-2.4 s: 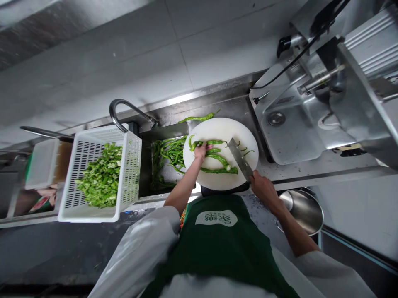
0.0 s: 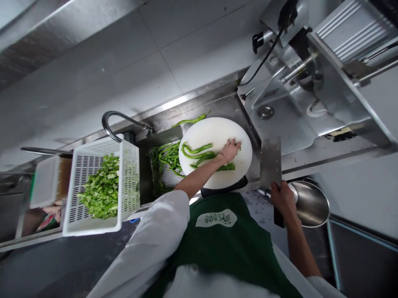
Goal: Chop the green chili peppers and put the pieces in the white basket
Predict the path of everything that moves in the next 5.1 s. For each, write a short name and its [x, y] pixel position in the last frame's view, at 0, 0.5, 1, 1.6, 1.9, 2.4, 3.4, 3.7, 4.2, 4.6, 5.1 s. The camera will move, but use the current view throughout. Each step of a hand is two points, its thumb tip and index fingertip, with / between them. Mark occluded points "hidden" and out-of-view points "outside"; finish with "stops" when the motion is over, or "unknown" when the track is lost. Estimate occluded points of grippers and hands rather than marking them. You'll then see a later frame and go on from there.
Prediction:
steel cleaver with black handle: [271, 167] [253, 162] [245, 157] [245, 165] [231, 164] [234, 151] [224, 154] [228, 152] [236, 158] [241, 162] [238, 162]
green chili stem ends: [234, 145] [181, 176] [166, 224] hidden hidden hidden hidden hidden hidden hidden hidden
left hand: [237, 150]/[242, 147] [184, 173]/[181, 167] [158, 227]/[153, 230] [222, 168]/[222, 154] [214, 157]/[211, 145] [207, 149]/[205, 145] [213, 162]/[205, 147] [215, 165]/[214, 150] [222, 159]/[220, 150] [223, 164]/[225, 153] [223, 165]/[227, 154]
right hand: [273, 183]/[273, 185] [260, 176]/[262, 178] [251, 172]/[258, 170] [250, 186]/[252, 186] [240, 185]/[242, 185] [245, 173]/[247, 170] [237, 174]/[237, 172] [239, 174]/[240, 171] [243, 175]/[243, 177] [246, 174]/[250, 182] [242, 173]/[247, 180]

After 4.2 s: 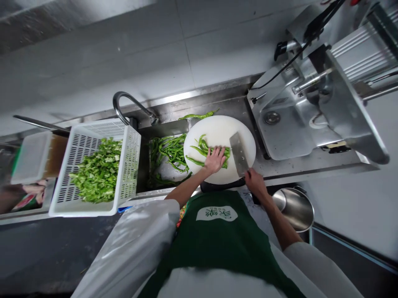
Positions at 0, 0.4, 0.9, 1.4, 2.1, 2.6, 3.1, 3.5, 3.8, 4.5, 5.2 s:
steel cleaver with black handle: [239, 156] [243, 161] [240, 160] [237, 164] [232, 165] [239, 173] [236, 167] [230, 166] [230, 164] [226, 158] [224, 159]
bunch of green chili peppers: [211, 153] [210, 153] [210, 153] [211, 154] [213, 153] [221, 160] [225, 160] stops
left hand: [226, 156]/[225, 147] [226, 161]/[230, 150] [226, 161]/[232, 151] [227, 160]/[231, 151] [223, 158]/[222, 146] [232, 164]/[231, 152] [229, 163]/[228, 149] [229, 164]/[227, 149] [226, 156]/[228, 144] [222, 158]/[222, 145] [215, 157]/[222, 147]
right hand: [245, 173]/[244, 174] [247, 173]/[250, 181] [243, 171]/[247, 178] [238, 175]/[236, 181] [233, 177]/[235, 185] [238, 183]/[241, 192] [236, 179]/[237, 187] [231, 180]/[232, 188] [230, 181]/[231, 187] [223, 178]/[222, 188] [221, 177]/[221, 189]

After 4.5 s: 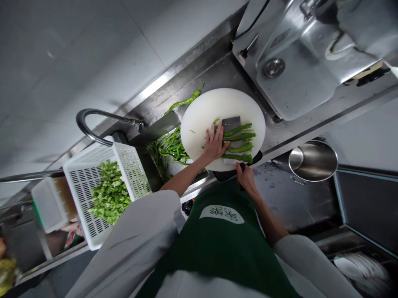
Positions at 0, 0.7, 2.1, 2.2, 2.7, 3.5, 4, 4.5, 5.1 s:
steel cleaver with black handle: [233, 142] [231, 144] [222, 144] [221, 143] [220, 139] [272, 169] [260, 128] [245, 131] [241, 131]
bunch of green chili peppers: [232, 142] [231, 143] [227, 146] [227, 145] [227, 141] [227, 140] [230, 143] [220, 139] [217, 141]
left hand: [229, 144]/[223, 129] [221, 148]/[225, 132] [219, 148]/[214, 131] [219, 148]/[213, 131] [217, 144]/[214, 130] [224, 130]/[222, 116] [237, 161]/[235, 139] [232, 147]/[231, 136] [234, 143]/[231, 135]
right hand: [237, 165]/[239, 175] [235, 164]/[239, 176] [223, 164]/[222, 173] [220, 164]/[220, 170] [220, 160]/[221, 166] [280, 203]/[289, 214] [267, 155]/[272, 157] [261, 155]/[266, 157] [260, 147]/[264, 149]

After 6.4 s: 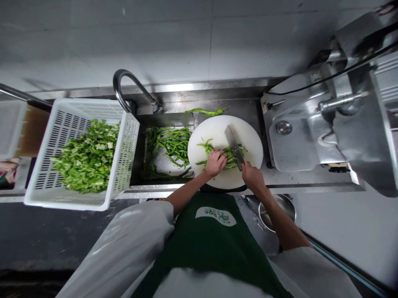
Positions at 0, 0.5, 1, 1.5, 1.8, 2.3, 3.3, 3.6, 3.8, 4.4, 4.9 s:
steel cleaver with black handle: [235, 149] [228, 147] [225, 153] [228, 151] [219, 153] [218, 150] [211, 147] [206, 147] [203, 149] [210, 141] [210, 143]
left hand: [226, 159]/[227, 155] [223, 157]/[224, 155] [218, 156]/[220, 155] [210, 150]/[210, 148] [209, 154]/[210, 150] [205, 155]/[203, 144] [202, 155]/[204, 148] [194, 158]/[194, 148] [201, 160]/[199, 148] [204, 151]/[205, 152] [208, 152]/[211, 153]
right hand: [242, 165]/[244, 168] [234, 165]/[235, 168] [229, 173]/[230, 176] [232, 169]/[233, 171] [224, 172]/[226, 174] [222, 171]/[224, 173] [215, 164]/[217, 166] [212, 166]/[214, 169] [205, 168]/[208, 169] [214, 161]/[216, 163] [214, 161]/[216, 164]

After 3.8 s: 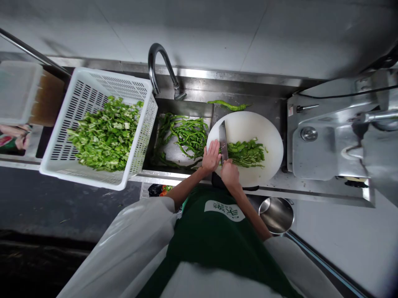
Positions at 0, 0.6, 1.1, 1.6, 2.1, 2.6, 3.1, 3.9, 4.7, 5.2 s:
steel cleaver with black handle: [223, 144] [233, 137] [232, 139] [231, 132] [274, 144] [267, 153] [265, 162] [265, 163] [173, 138] [271, 185]
bunch of green chili peppers: [243, 153] [245, 152] [245, 151] [246, 152] [247, 153] [245, 153] [244, 151] [252, 150] [244, 147] [244, 147]
left hand: [220, 155]/[219, 142] [224, 146]/[225, 147] [227, 148]/[229, 148] [227, 147]/[228, 148] [239, 160]/[236, 143] [244, 150]/[238, 136] [254, 171]/[249, 153] [266, 168]/[270, 160] [96, 127]/[96, 123] [244, 136]/[242, 124]
right hand: [224, 163]/[225, 164] [235, 158]/[236, 160] [234, 158]/[234, 160] [233, 148]/[232, 150] [276, 163]/[278, 164] [270, 171]/[269, 174] [258, 179]/[261, 185] [249, 180]/[251, 186] [177, 158]/[187, 164] [265, 197]/[266, 208]

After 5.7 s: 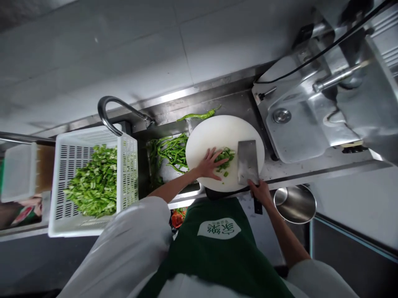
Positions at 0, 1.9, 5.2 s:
steel cleaver with black handle: [248, 164] [238, 171] [238, 170]
long green chili pepper: [198, 116] [198, 116] [160, 149]
left hand: [222, 180]/[227, 158] [202, 118]/[203, 114] [171, 158]/[168, 150]
right hand: [247, 180]/[253, 189] [241, 190]/[240, 191] [238, 186]/[240, 191]

